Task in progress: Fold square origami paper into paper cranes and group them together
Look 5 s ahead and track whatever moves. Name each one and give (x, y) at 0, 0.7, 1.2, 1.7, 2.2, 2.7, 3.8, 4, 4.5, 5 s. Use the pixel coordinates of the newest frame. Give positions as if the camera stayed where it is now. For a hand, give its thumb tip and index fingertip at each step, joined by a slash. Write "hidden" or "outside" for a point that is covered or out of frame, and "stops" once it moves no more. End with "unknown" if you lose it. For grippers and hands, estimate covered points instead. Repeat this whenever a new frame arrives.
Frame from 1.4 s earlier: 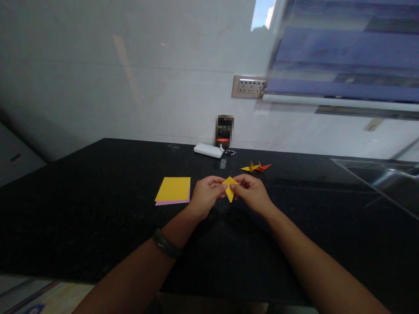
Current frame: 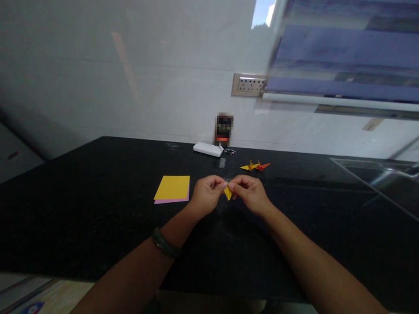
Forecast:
partly folded yellow origami paper: (228, 192) (228, 192) (224, 182) (226, 182) (229, 184) (227, 186) (230, 190) (229, 191) (228, 190) (226, 185)
left hand: (227, 184)/(226, 187) (233, 191)/(230, 198) (228, 184)/(227, 187) (228, 184)/(228, 176) (223, 177)/(227, 184) (228, 184)/(225, 181) (226, 181)/(226, 181) (230, 183)/(226, 186) (227, 184)/(226, 185) (231, 185)/(226, 188)
right hand: (229, 185)/(229, 188) (227, 185)/(231, 189) (230, 181)/(228, 176) (231, 182)/(225, 177) (230, 181)/(232, 180) (228, 184)/(228, 183) (232, 185)/(232, 185) (232, 186)/(231, 187) (229, 186)/(228, 187) (229, 182)/(229, 184)

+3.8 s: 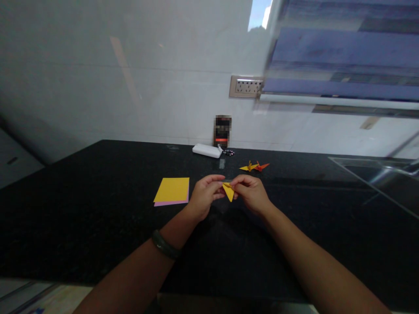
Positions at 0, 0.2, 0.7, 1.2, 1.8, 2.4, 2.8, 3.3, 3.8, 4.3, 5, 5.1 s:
partly folded yellow origami paper: (229, 191) (228, 192) (227, 191) (225, 186) (228, 183) (223, 185) (221, 185) (221, 182) (223, 185) stops
left hand: (225, 182)/(225, 182) (229, 184)/(226, 187) (227, 185)/(225, 186) (230, 186)/(225, 189) (232, 190)/(229, 189) (220, 176)/(218, 180) (221, 175)/(223, 183) (226, 183)/(224, 183) (229, 186)/(227, 187) (228, 186)/(226, 186) (225, 186)/(227, 186) (224, 185)/(227, 185)

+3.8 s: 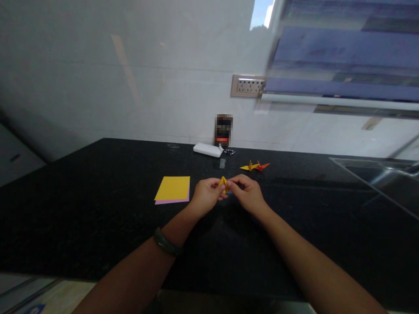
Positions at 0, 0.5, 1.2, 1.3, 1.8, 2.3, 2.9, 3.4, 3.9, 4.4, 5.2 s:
right hand: (229, 183)/(226, 185) (226, 186)/(225, 185) (230, 183)/(224, 183) (231, 182)/(225, 182) (235, 180)/(229, 181) (235, 179)/(230, 180) (235, 179)/(230, 181) (238, 179)/(232, 177) (231, 185)/(227, 180) (232, 184)/(232, 173) (229, 184)/(228, 189)

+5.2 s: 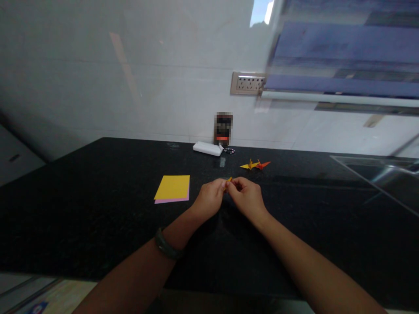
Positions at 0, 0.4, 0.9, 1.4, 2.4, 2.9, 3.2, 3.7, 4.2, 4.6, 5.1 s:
left hand: (226, 184)/(231, 189) (224, 181)/(228, 188) (224, 180)/(226, 183) (224, 184)/(228, 183) (224, 184)/(227, 180) (223, 185)/(224, 177) (229, 188)/(227, 179) (226, 179)/(229, 182) (230, 184)/(230, 183) (228, 182)/(226, 183) (228, 181)/(225, 185)
right hand: (229, 183)/(229, 188) (230, 184)/(229, 190) (227, 187)/(226, 189) (229, 188)/(226, 185) (229, 193)/(218, 189) (226, 187)/(228, 190) (228, 185)/(228, 187) (229, 182)/(230, 184) (228, 183)/(231, 186) (229, 181)/(228, 184) (226, 183)/(226, 184)

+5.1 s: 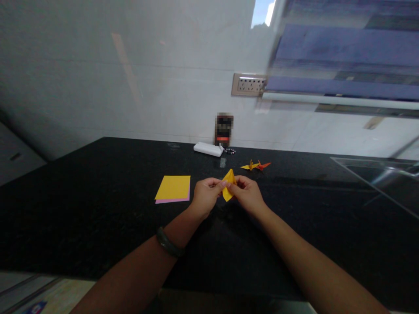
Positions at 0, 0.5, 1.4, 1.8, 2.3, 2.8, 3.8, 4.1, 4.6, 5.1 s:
right hand: (227, 184)/(227, 184) (222, 193)/(224, 184) (232, 176)/(226, 182) (227, 181)/(229, 186) (231, 179)/(231, 183) (229, 180)/(230, 191) (232, 183)/(230, 181) (234, 180)/(232, 178) (239, 175)/(233, 175) (237, 174)/(233, 181)

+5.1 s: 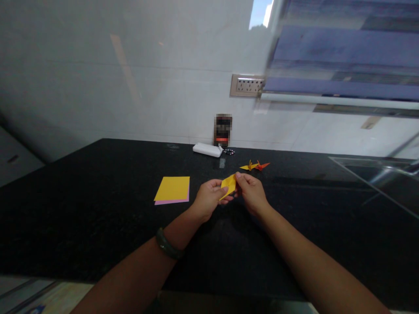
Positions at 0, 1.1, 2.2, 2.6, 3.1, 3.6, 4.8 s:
left hand: (230, 188)/(227, 186) (234, 187)/(232, 188) (229, 184)/(229, 187) (229, 184)/(231, 187) (233, 188)/(234, 192) (235, 191)/(235, 194) (231, 188)/(229, 191)
right hand: (236, 174)/(232, 182) (228, 181)/(226, 182) (228, 182)/(227, 185) (228, 183)/(227, 187) (228, 181)/(228, 185) (231, 178)/(233, 186) (228, 181)/(230, 185)

